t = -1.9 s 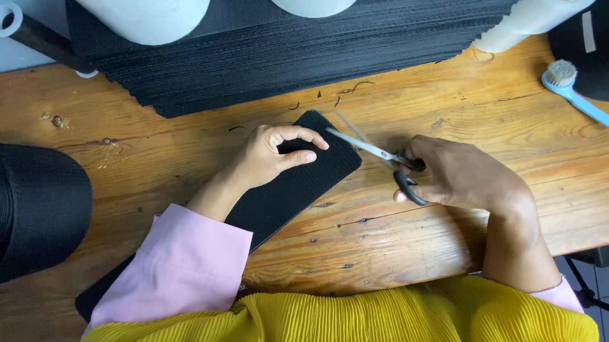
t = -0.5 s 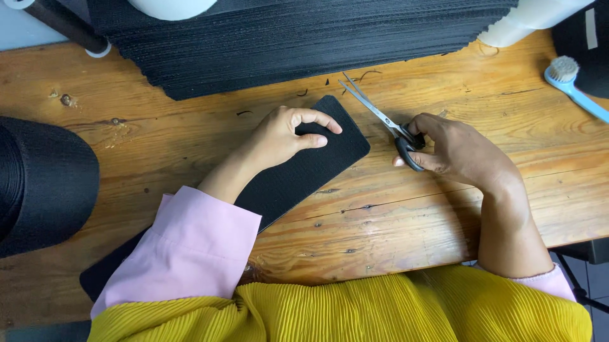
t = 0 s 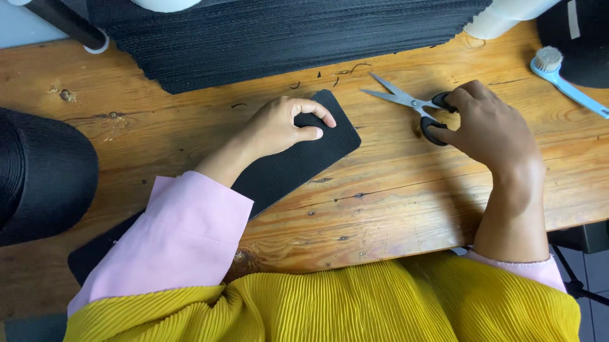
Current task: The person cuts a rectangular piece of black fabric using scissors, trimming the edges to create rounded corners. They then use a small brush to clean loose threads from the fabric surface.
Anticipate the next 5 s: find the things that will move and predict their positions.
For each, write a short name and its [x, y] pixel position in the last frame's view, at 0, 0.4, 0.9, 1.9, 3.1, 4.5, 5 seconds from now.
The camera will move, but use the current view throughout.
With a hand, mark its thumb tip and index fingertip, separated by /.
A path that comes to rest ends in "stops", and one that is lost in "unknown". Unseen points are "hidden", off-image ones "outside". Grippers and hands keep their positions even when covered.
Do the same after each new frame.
black fabric strip with logo: [221, 192] [221, 192] [268, 184] [327, 123] [317, 128] [300, 162] [299, 161]
black-handled scissors: [417, 104] [450, 111] stops
left hand: [317, 134]/[331, 126] [320, 135]/[328, 126] [302, 154]/[306, 84] [185, 145]/[171, 109] [171, 138]/[166, 114] [271, 190]/[264, 133] [272, 190]/[263, 134]
right hand: [429, 130]/[446, 108] [441, 130]/[451, 106] [381, 109]/[390, 119] [461, 89]/[455, 89] [451, 115]/[450, 116] [319, 136]/[317, 117] [303, 118]/[309, 114]

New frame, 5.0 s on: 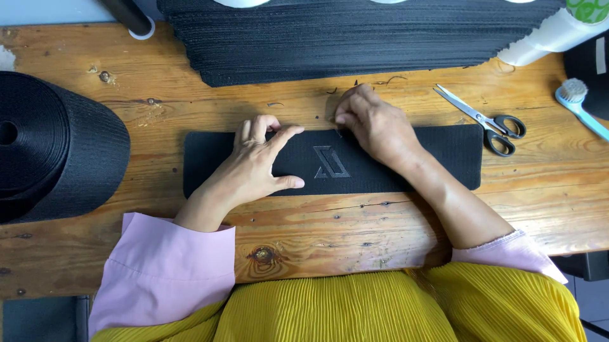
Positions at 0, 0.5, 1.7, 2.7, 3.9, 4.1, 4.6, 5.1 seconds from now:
black-handled scissors: [482, 120] [482, 120] [482, 120] [482, 120] [482, 120] [482, 120] [493, 112] [489, 118]
left hand: [301, 186]/[298, 131] [300, 185]/[300, 130] [310, 181]/[311, 126] [455, 270]/[477, 266] [471, 221]/[489, 218] [450, 257]/[493, 218] [325, 201]/[338, 136] [320, 199]/[333, 138]
right hand: [338, 120]/[344, 116] [385, 91]/[388, 94] [519, 196]/[498, 181] outside [523, 109]/[521, 107] [515, 123]/[513, 117] [496, 129]/[492, 109] [569, 90]/[566, 78]

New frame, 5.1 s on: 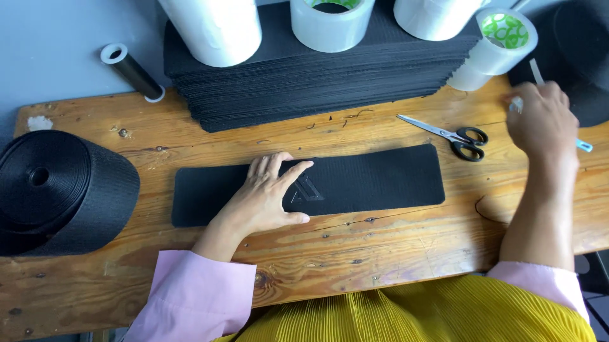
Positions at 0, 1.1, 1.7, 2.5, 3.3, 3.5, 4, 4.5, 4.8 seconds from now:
black-handled scissors: [449, 136] [449, 136] [484, 121] [495, 129] stops
small light blue brush: [546, 123] [465, 139] [502, 122] [452, 127] stops
left hand: [305, 219]/[310, 163] [302, 209]/[294, 161] stops
right hand: [510, 105]/[506, 97] [444, 149]/[444, 115] [495, 130]/[493, 105] [436, 131]/[439, 109] stops

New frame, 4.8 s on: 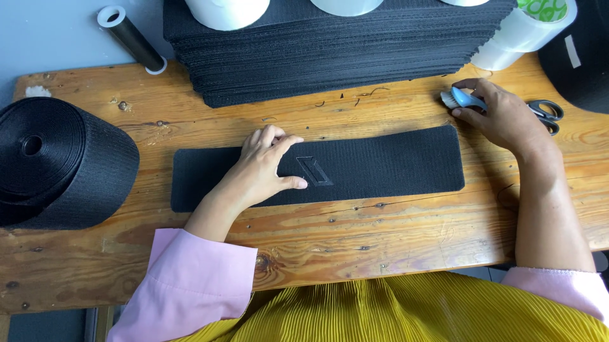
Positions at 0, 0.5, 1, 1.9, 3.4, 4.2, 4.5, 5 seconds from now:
left hand: [305, 188]/[301, 142] [304, 188]/[301, 141] [304, 188]/[301, 142] [305, 187]/[302, 143] [304, 188]/[301, 142] [306, 184]/[303, 143] [306, 185]/[304, 141] [311, 206]/[307, 134]

